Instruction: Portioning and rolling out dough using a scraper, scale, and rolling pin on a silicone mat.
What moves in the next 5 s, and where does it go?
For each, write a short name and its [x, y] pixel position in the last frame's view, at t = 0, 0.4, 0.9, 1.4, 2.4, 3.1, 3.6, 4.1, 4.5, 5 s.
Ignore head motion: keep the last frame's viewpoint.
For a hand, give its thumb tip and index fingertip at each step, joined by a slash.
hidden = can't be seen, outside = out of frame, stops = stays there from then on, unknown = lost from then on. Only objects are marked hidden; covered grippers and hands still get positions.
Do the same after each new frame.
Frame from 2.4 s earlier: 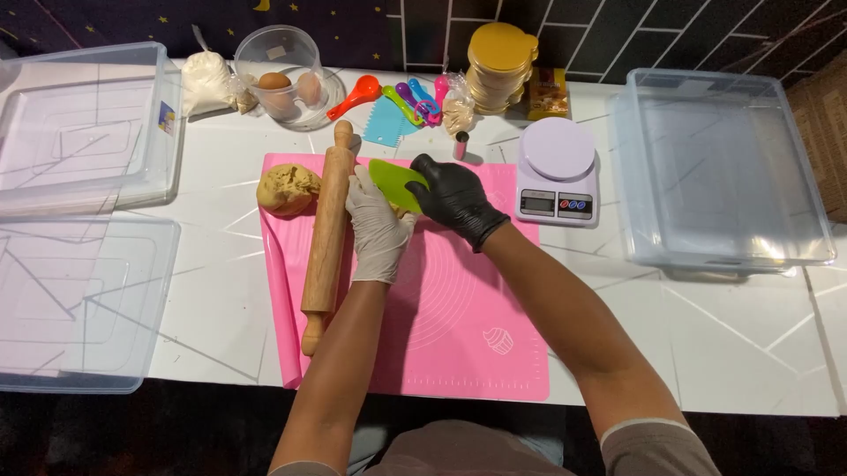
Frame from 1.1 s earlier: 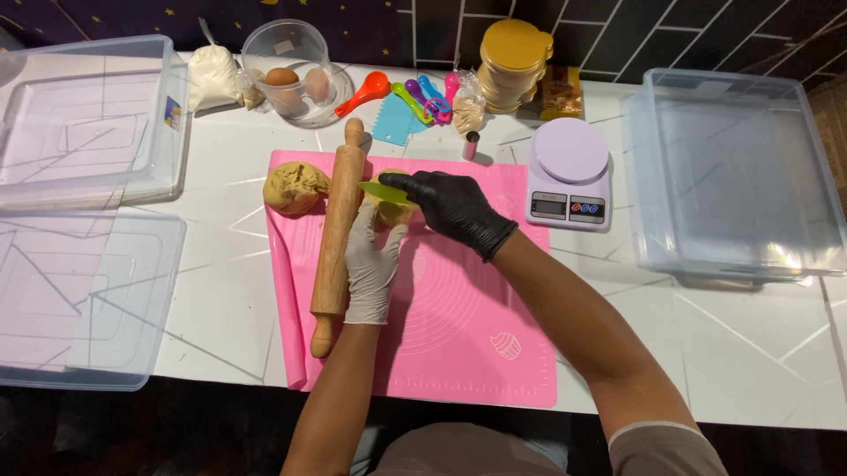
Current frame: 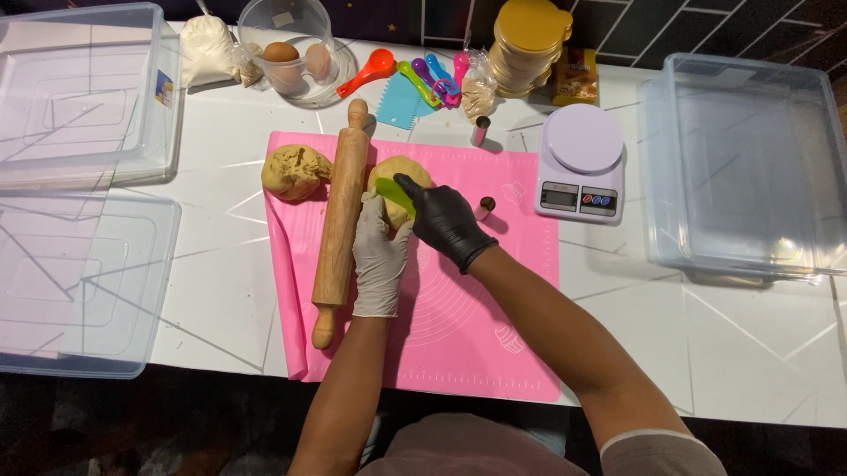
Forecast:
green plastic dough scraper: [394, 194] [398, 203] [372, 195] [396, 210] hidden [385, 176] [400, 179] [411, 179] stops
small cut portion of dough: hidden hidden hidden hidden [392, 238] [392, 235] [391, 232] [513, 172] [579, 136] [585, 140]
left hand: [412, 222]/[380, 192] [414, 228]/[388, 199] [406, 229]/[391, 207] [413, 231]/[388, 205] [404, 238]/[398, 233] [397, 243]/[382, 220] [385, 245]/[368, 216] [419, 243]/[410, 219] [411, 239]/[408, 215] [406, 244]/[403, 221]
right hand: [422, 210]/[397, 178] [429, 228]/[407, 198] [378, 200]/[366, 187] [429, 229]/[402, 206] [376, 198]/[373, 197] [396, 180]/[385, 170] [422, 208]/[412, 181] [503, 186]/[511, 156] [585, 141]/[597, 124] [464, 283]/[464, 280]

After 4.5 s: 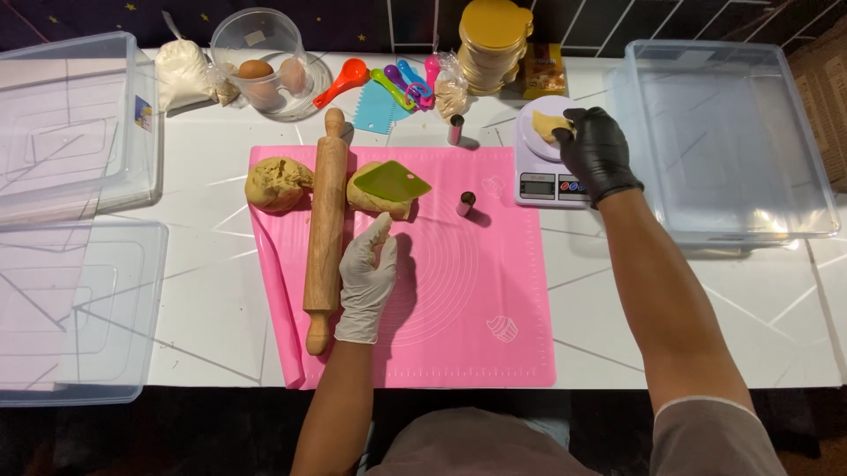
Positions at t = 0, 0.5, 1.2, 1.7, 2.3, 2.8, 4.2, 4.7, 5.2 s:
small cut portion of dough: [551, 126] [554, 128] [555, 129] [515, 223] [514, 228] [514, 228] [563, 160] [555, 135] [555, 135]
right hand: [557, 131]/[567, 114] [451, 277]/[451, 274] [548, 146]/[568, 121] [508, 233]/[520, 208] [522, 226]/[555, 196] [520, 225]/[554, 194] [557, 170]/[575, 152] [402, 193]/[416, 146] [412, 188]/[403, 180]

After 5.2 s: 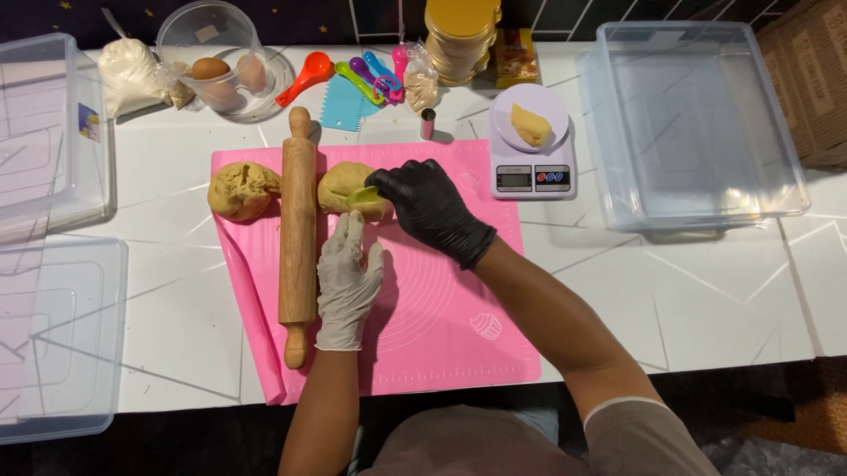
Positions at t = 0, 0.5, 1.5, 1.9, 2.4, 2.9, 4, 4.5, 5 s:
green plastic dough scraper: [369, 193] [366, 208] [369, 196] [353, 177] [356, 184] [369, 192] stops
tiny dough scrap: hidden hidden [379, 228] [382, 225] [408, 226] [438, 227] hidden hidden hidden
left hand: [380, 248]/[358, 212] [379, 243]/[348, 212] [382, 236]/[375, 225] [391, 237]/[376, 216] [386, 240]/[385, 235] [401, 258]/[388, 238] [383, 260]/[377, 242] [393, 259]/[390, 235] [396, 263]/[390, 236]
right hand: [386, 189]/[376, 181] [392, 198]/[360, 188] [387, 191]/[376, 171] [374, 177]/[349, 156] [381, 203]/[340, 165] [449, 234]/[448, 224] [477, 267]/[479, 267] stops

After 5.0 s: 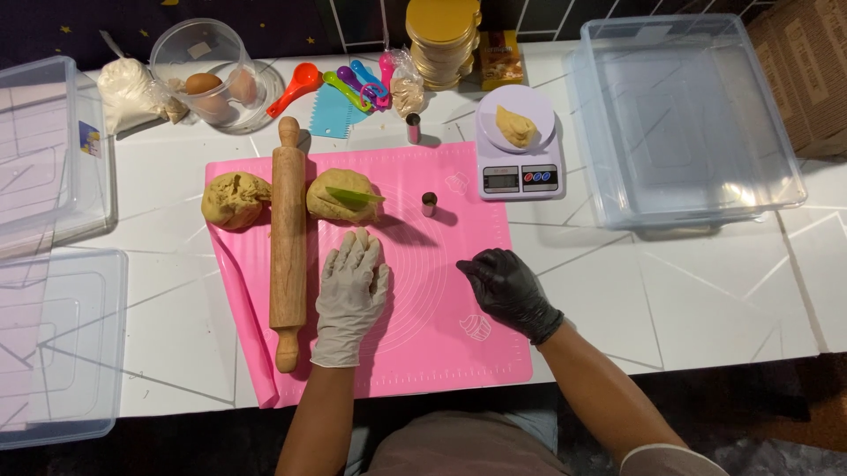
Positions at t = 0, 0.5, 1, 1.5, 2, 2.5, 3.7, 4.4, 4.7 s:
green plastic dough scraper: [353, 198] [353, 198] [353, 198] [353, 198] [353, 198] [353, 198] [409, 261] [391, 233] [333, 196]
small cut portion of dough: [515, 127] [515, 127] [515, 127] [511, 127] [477, 178] [399, 265] stops
tiny dough scrap: hidden hidden [410, 252] [366, 238] stops
left hand: [385, 267]/[378, 241] [384, 266]/[377, 240] [374, 260]/[370, 244] [370, 261]/[364, 244] [370, 260]/[363, 244] [402, 282]/[394, 258] [398, 274]/[393, 269] [362, 247]/[359, 244] [364, 244]/[367, 231]
right hand: [466, 270]/[463, 268] [512, 137]/[519, 115] [417, 258]/[415, 251] [506, 133]/[519, 114] [484, 193]/[481, 167] [355, 215]/[354, 172] [418, 270]/[421, 260] [405, 241]/[411, 230] [350, 191]/[352, 194]

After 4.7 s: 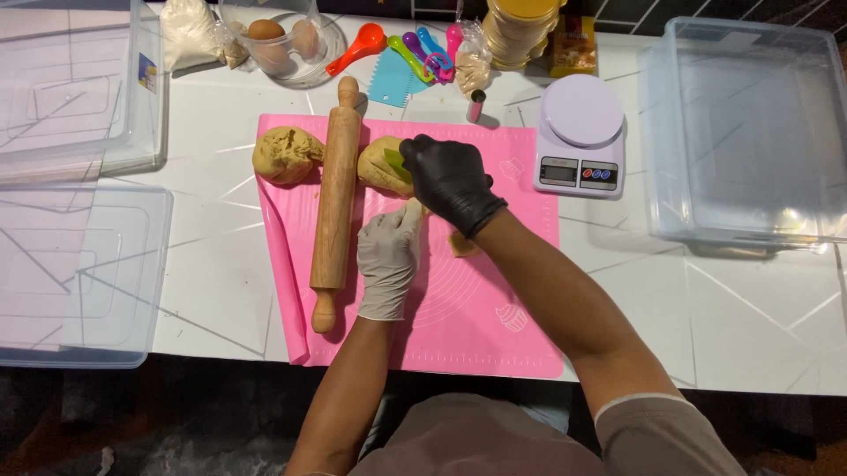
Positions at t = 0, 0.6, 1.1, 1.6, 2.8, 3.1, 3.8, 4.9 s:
green plastic dough scraper: [398, 163] [424, 161] stops
small cut portion of dough: [462, 243] [465, 244] [590, 124] [591, 106] [591, 106] [591, 106] [591, 106] [492, 263]
left hand: [414, 216]/[418, 204] [416, 226]/[407, 196] [416, 225]/[411, 199] [436, 238]/[438, 222] [418, 237]/[421, 219] [425, 191]/[435, 159] [424, 213]/[448, 187] [487, 268]/[487, 231]
right hand: [409, 160]/[411, 164] [472, 261]/[460, 231] [584, 132]/[598, 108] [518, 251]/[515, 243] [514, 257]/[510, 254] [512, 256]/[511, 253] [580, 148]/[582, 137] [504, 257]/[495, 247]

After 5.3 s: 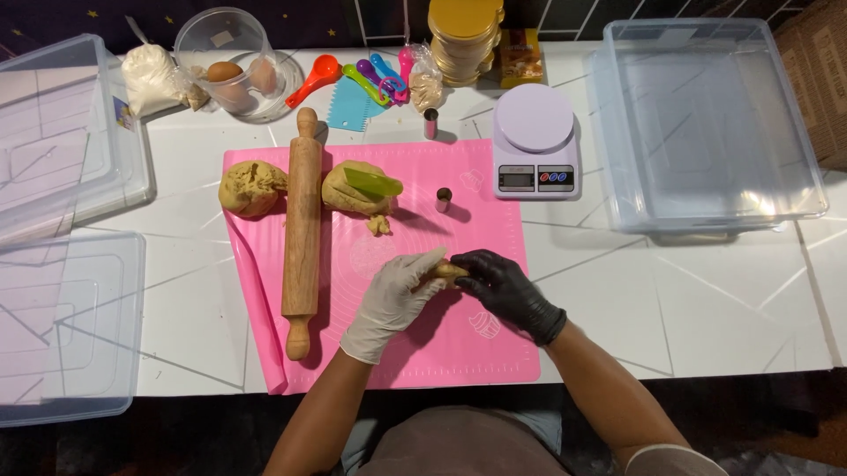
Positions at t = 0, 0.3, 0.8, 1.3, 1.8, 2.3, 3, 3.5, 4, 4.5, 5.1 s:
wooden rolling pin: [303, 230] [303, 230] [303, 230] [303, 230] [303, 230] [303, 230] [303, 230] [303, 230] [294, 217] [457, 339] [460, 316]
small cut portion of dough: [447, 271] [450, 274] [453, 282] [451, 286] [450, 281] [448, 281] [454, 304] [451, 303] [452, 302] [459, 299] [459, 299]
left hand: [443, 281]/[445, 252] [432, 284]/[439, 248] [438, 288]/[446, 260] [450, 304]/[448, 268] [436, 294]/[451, 279] [445, 303]/[441, 274] [454, 349]/[452, 309] [453, 326]/[455, 302] [321, 284]/[287, 266] [374, 372]/[387, 317] [416, 337]/[394, 267]
right hand: [453, 283]/[450, 261] [445, 294]/[447, 258] [461, 297]/[461, 276] [458, 294]/[457, 280] [464, 294]/[462, 286] [460, 295]/[451, 277] [459, 339]/[453, 305] [461, 319]/[455, 303] [443, 326]/[440, 307] [528, 339]/[534, 295] [500, 327]/[513, 267]

